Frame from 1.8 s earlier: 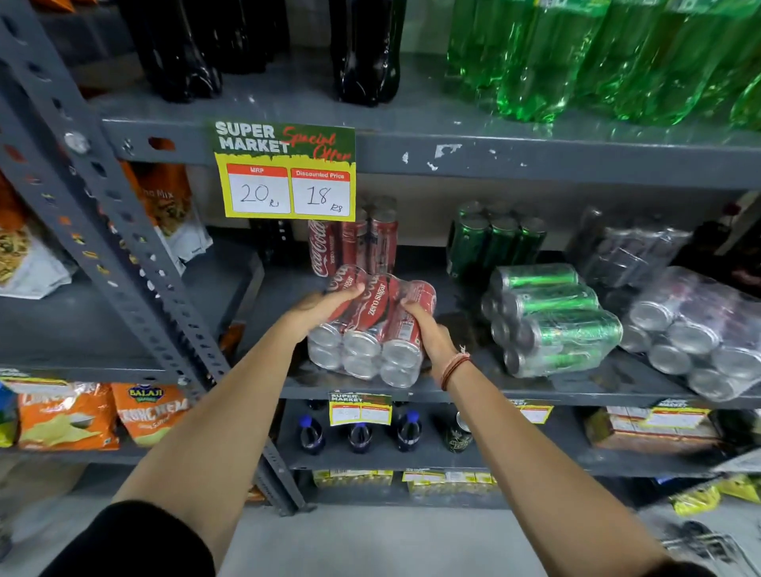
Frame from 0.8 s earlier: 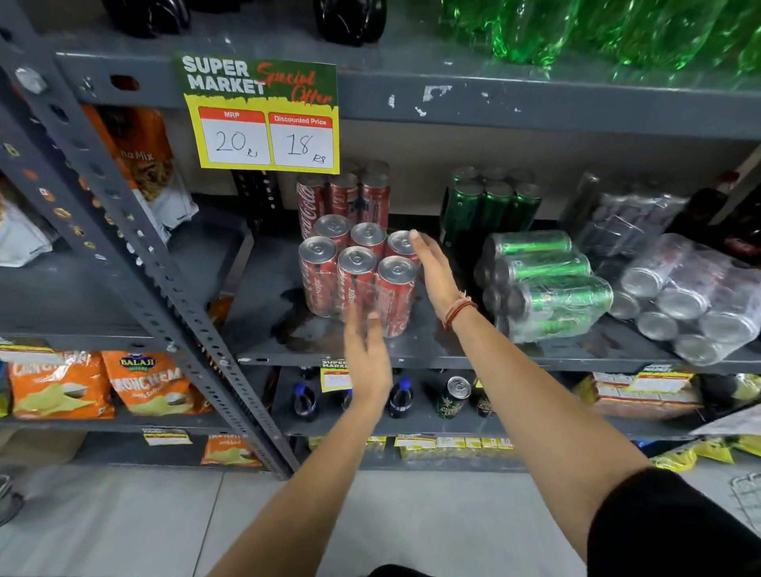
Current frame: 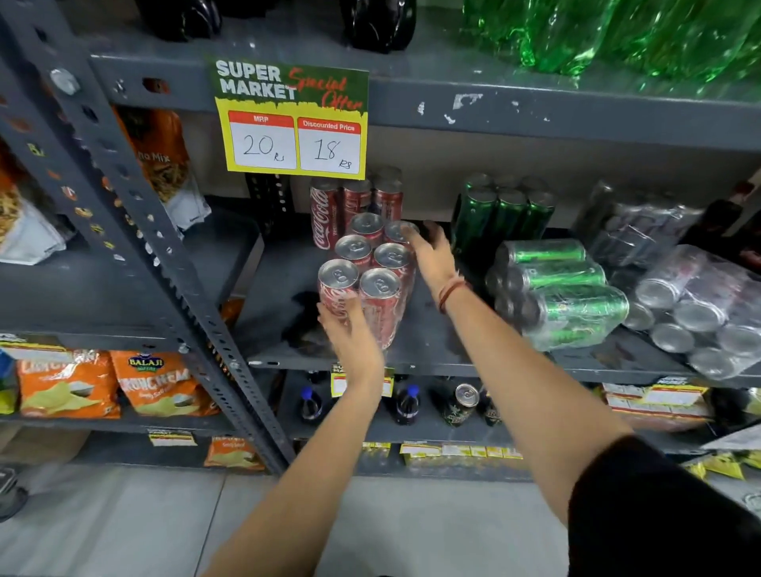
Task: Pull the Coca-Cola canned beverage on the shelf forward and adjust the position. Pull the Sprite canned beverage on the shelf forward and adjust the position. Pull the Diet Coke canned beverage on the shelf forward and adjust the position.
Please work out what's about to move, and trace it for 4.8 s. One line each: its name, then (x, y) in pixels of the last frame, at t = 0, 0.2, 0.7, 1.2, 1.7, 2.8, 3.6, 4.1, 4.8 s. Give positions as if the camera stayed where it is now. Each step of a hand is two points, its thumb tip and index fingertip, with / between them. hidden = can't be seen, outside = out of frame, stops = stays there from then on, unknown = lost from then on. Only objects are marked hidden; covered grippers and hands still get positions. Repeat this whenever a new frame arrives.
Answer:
red Coca-Cola can six-pack: (367, 276) (361, 276) (338, 278) stops
green Sprite can six-pack: (556, 294) (556, 294) (556, 294) (556, 294) (543, 304) (550, 286) stops
left hand: (348, 294)/(319, 304) (370, 274)/(315, 302) (305, 256)/(315, 259) (508, 243)/(488, 227) (569, 250)/(527, 242) (557, 306)/(513, 296) (510, 269)/(472, 264) (560, 217)/(530, 200) (704, 270)/(652, 278)
right hand: (396, 225)/(418, 225) (390, 236)/(407, 232) (364, 271)/(395, 270) (599, 300)/(631, 314) (597, 310)/(588, 333) (593, 281)/(575, 276) (601, 259)/(580, 271) (710, 257)/(696, 262) (745, 304)/(714, 325)

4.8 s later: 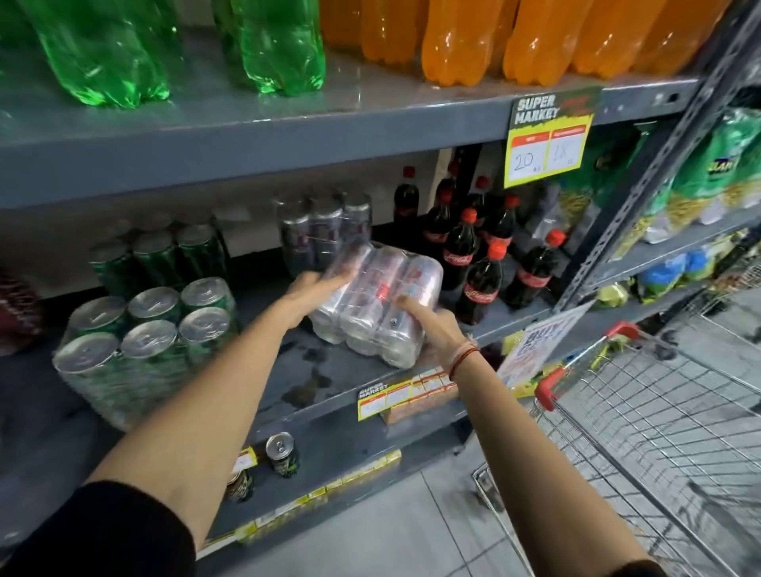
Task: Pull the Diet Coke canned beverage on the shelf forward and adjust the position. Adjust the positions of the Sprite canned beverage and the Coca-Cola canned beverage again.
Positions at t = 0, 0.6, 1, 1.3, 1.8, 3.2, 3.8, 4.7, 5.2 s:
green Sprite can six-pack: (150, 350) (150, 350) (150, 350) (150, 350) (150, 350) (150, 350) (150, 350) (165, 380) (163, 388)
silver Diet Coke can six-pack: (377, 301) (375, 292) (377, 292) (380, 288) (362, 289) (374, 314) (381, 313) stops
left hand: (358, 270)/(343, 284) (346, 315)/(321, 289) (390, 319)/(365, 315) (340, 281)/(373, 294) (378, 342)/(333, 328) (351, 381)/(314, 348) (192, 417)/(181, 409) (154, 457)/(107, 413) (153, 464)/(106, 421)
right hand: (391, 297)/(409, 312) (399, 311)/(436, 273) (435, 256)/(422, 267) (418, 299)/(412, 308) (416, 236)/(408, 244) (409, 366)/(420, 320) (325, 392)/(338, 376) (230, 424)/(257, 364) (229, 436)/(247, 378)

